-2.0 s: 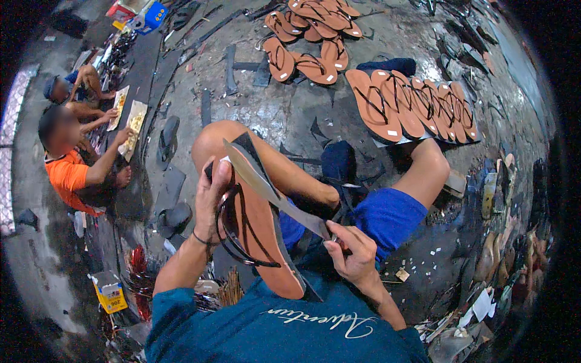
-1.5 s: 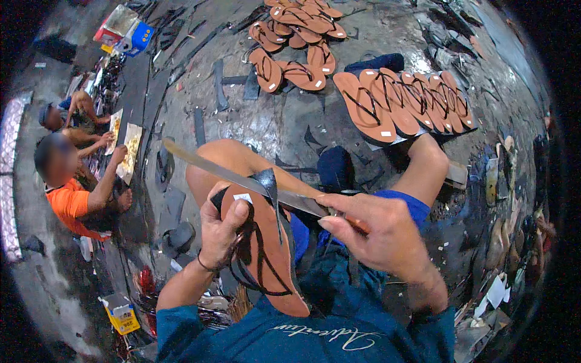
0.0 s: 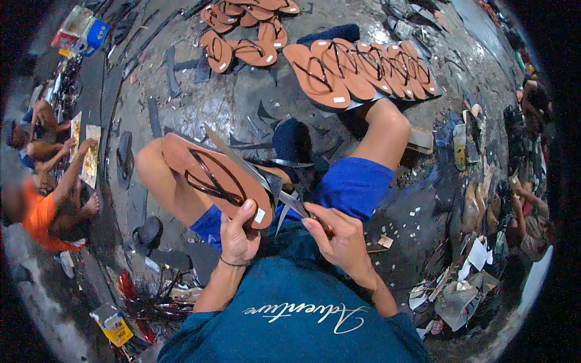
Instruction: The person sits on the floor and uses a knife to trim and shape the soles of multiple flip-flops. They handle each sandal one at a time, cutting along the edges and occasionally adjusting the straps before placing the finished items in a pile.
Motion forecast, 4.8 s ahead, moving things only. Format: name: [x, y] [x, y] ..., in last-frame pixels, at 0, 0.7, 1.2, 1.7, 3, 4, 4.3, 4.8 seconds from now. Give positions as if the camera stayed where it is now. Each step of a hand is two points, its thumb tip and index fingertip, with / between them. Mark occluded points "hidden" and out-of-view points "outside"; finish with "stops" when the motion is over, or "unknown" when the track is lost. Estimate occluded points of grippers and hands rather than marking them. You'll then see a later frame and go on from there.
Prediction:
long knife with orange handle: [271, 186] [204, 113] [253, 203] [231, 204] [271, 212] [358, 123] [320, 139] [312, 123]
brown flip-flop with black sole: [218, 180] [240, 202] [230, 233] [251, 246] [207, 179] [247, 22] stops
brown flip-flop with black sole: [315, 75] [315, 75] [315, 75] [315, 75] [315, 75] [305, 67] [276, 64] [280, 83]
black rubber sheet of brown flip-flops: [370, 71] [370, 71] [370, 71] [370, 71] [370, 71] [371, 65] [353, 65] [351, 72]
left hand: [250, 203]/[243, 182] [199, 177]/[208, 160] [185, 192]/[193, 173] [243, 230]/[241, 201] [221, 198]/[236, 184] [313, 82]/[318, 84] [275, 75]/[279, 77] [284, 102]/[286, 103]
right hand: [307, 221]/[311, 206] [252, 171]/[250, 155] [305, 228]/[310, 210] [303, 220]/[299, 193] [299, 238]/[300, 220] [343, 173]/[349, 157] [319, 161]/[325, 153] [310, 133]/[318, 135]

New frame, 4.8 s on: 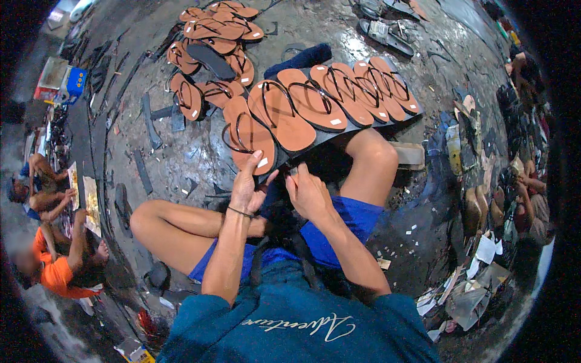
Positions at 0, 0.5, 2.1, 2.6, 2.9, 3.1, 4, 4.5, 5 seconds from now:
long knife with orange handle: [290, 169] hidden [228, 270] [188, 276] [276, 182] [309, 181] [231, 258] [240, 273] [198, 242]
brown flip-flop with black sole: [249, 136] [249, 139] [205, 311] [223, 318] [158, 274] [171, 205] [200, 256] [193, 266] [195, 264]
left hand: [257, 153]/[261, 152] [252, 156]/[255, 154] [177, 269]/[170, 250] [211, 286]/[204, 260] [119, 273]/[105, 244] [205, 249]/[207, 238] [229, 276]/[225, 260] [207, 282]/[216, 272] [206, 280]/[217, 271]
right hand: [289, 180]/[298, 180] [261, 149]/[267, 156] [283, 289]/[279, 275] [244, 282]/[238, 265] [289, 201]/[277, 182] [329, 228]/[326, 208] [266, 281]/[267, 265] [280, 295]/[277, 281] [235, 258]/[233, 244]

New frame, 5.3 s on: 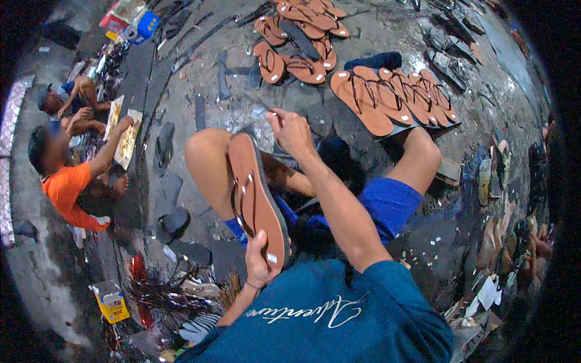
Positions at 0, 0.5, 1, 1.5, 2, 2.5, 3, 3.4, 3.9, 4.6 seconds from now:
long knife with orange handle: [261, 105] [279, 100] [285, 200] [258, 181] [271, 107] [317, 194] [338, 162] [392, 149] [360, 158] [353, 146]
brown flip-flop with black sole: [258, 200] [263, 199] [251, 232] [269, 243] [250, 179] [262, 174] [262, 153] [330, 31] stops
brown flip-flop with black sole: [360, 103] [360, 103] [360, 103] [360, 103] [360, 103] [360, 103] [360, 103] [358, 104] [331, 85] [340, 103]
left hand: [255, 232]/[267, 226] [246, 159]/[247, 149] [229, 180]/[237, 169] [282, 207]/[286, 188] [274, 210]/[287, 196] [274, 169]/[288, 163] [284, 148]/[280, 142] [368, 112]/[371, 114] [332, 88]/[332, 97] [342, 111]/[349, 117]
right hand: [266, 126]/[271, 122] [306, 154]/[311, 132] [332, 230]/[336, 212] [320, 192]/[316, 176] [323, 181]/[318, 141] [349, 238]/[357, 221] [346, 185]/[343, 175] [376, 187]/[380, 178] [357, 177]/[362, 171] [347, 152]/[355, 155]

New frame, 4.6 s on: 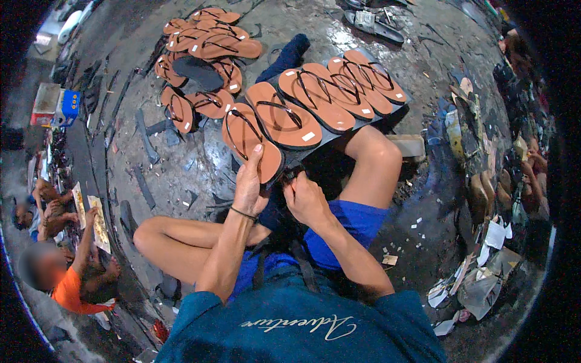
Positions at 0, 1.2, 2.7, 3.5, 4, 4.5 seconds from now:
long knife with orange handle: [289, 174] [247, 172] [263, 266] [217, 271] [180, 278] [161, 196]
brown flip-flop with black sole: [251, 143] [190, 219] [218, 260] [210, 312] [210, 321] [161, 288]
left hand: [259, 146]/[272, 146] [207, 234]/[212, 217] [169, 233]/[163, 221] [173, 270]/[164, 251] [177, 277]/[171, 259] [204, 333]/[195, 303]
right hand: [283, 184]/[295, 182] [253, 181]/[247, 168] [256, 274]/[255, 257] [268, 289]/[263, 274] [223, 286]/[222, 267] [220, 251]/[199, 218]

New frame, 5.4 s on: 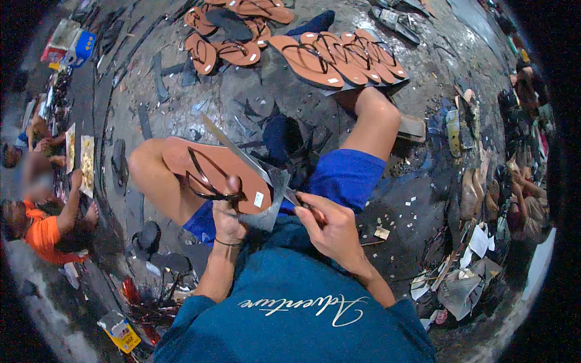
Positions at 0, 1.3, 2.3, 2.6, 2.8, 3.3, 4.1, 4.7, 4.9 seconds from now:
long knife with orange handle: [263, 174] [226, 194] [190, 111] [248, 170] [272, 193] [272, 183] [389, 118] [417, 120] [400, 132]
brown flip-flop with black sole: [218, 174] [217, 236] [189, 187] [189, 157] [201, 169] [206, 176] [307, 2] stops
black rubber sheet of brown flip-flops: [343, 61] [343, 61] [343, 61] [343, 61] [343, 61] [343, 61] [306, 52] [303, 55] [300, 56]
left hand: [230, 182]/[232, 170] [196, 197]/[195, 175] [240, 223]/[245, 203] [186, 160]/[194, 141] [210, 174]/[226, 165] [222, 191]/[227, 180] [237, 82]/[245, 78] [224, 62]/[233, 64] [222, 63]/[229, 67]
right hand: [300, 211]/[303, 196] [293, 217]/[290, 194] [257, 181]/[244, 146] [289, 210]/[295, 187] [314, 229]/[320, 211] [281, 189]/[275, 176] [383, 132]/[376, 138] [408, 139]/[417, 132] [388, 156]/[396, 146]

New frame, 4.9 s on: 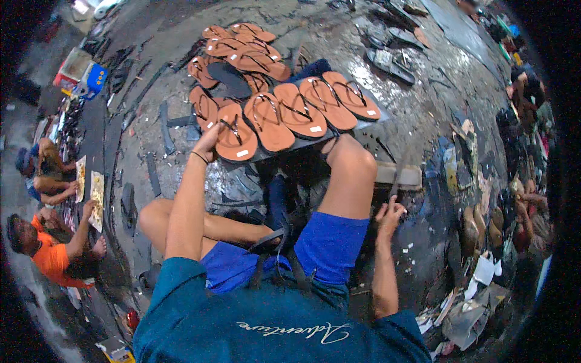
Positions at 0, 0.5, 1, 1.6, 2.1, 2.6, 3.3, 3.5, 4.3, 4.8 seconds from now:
long knife with orange handle: [398, 180] [409, 172] [416, 167] [411, 166] [411, 172] [387, 193] [403, 223] [411, 170] [292, 178] [281, 182]
left hand: [224, 122]/[231, 125] [216, 123]/[223, 123] [223, 137]/[230, 136] [224, 153]/[234, 149] [224, 152]/[233, 149] [223, 154]/[233, 151] [225, 154]/[233, 151] [230, 153]/[236, 149] [242, 146]/[248, 146] [246, 165]/[250, 162]
right hand: [386, 205]/[394, 194] [400, 195]/[410, 185] [405, 189]/[417, 181] [404, 191]/[414, 178] [401, 191]/[413, 181] [377, 215]/[379, 206] [397, 229]/[394, 229] [403, 189]/[412, 182] [297, 223]/[301, 216] [283, 202]/[294, 200]

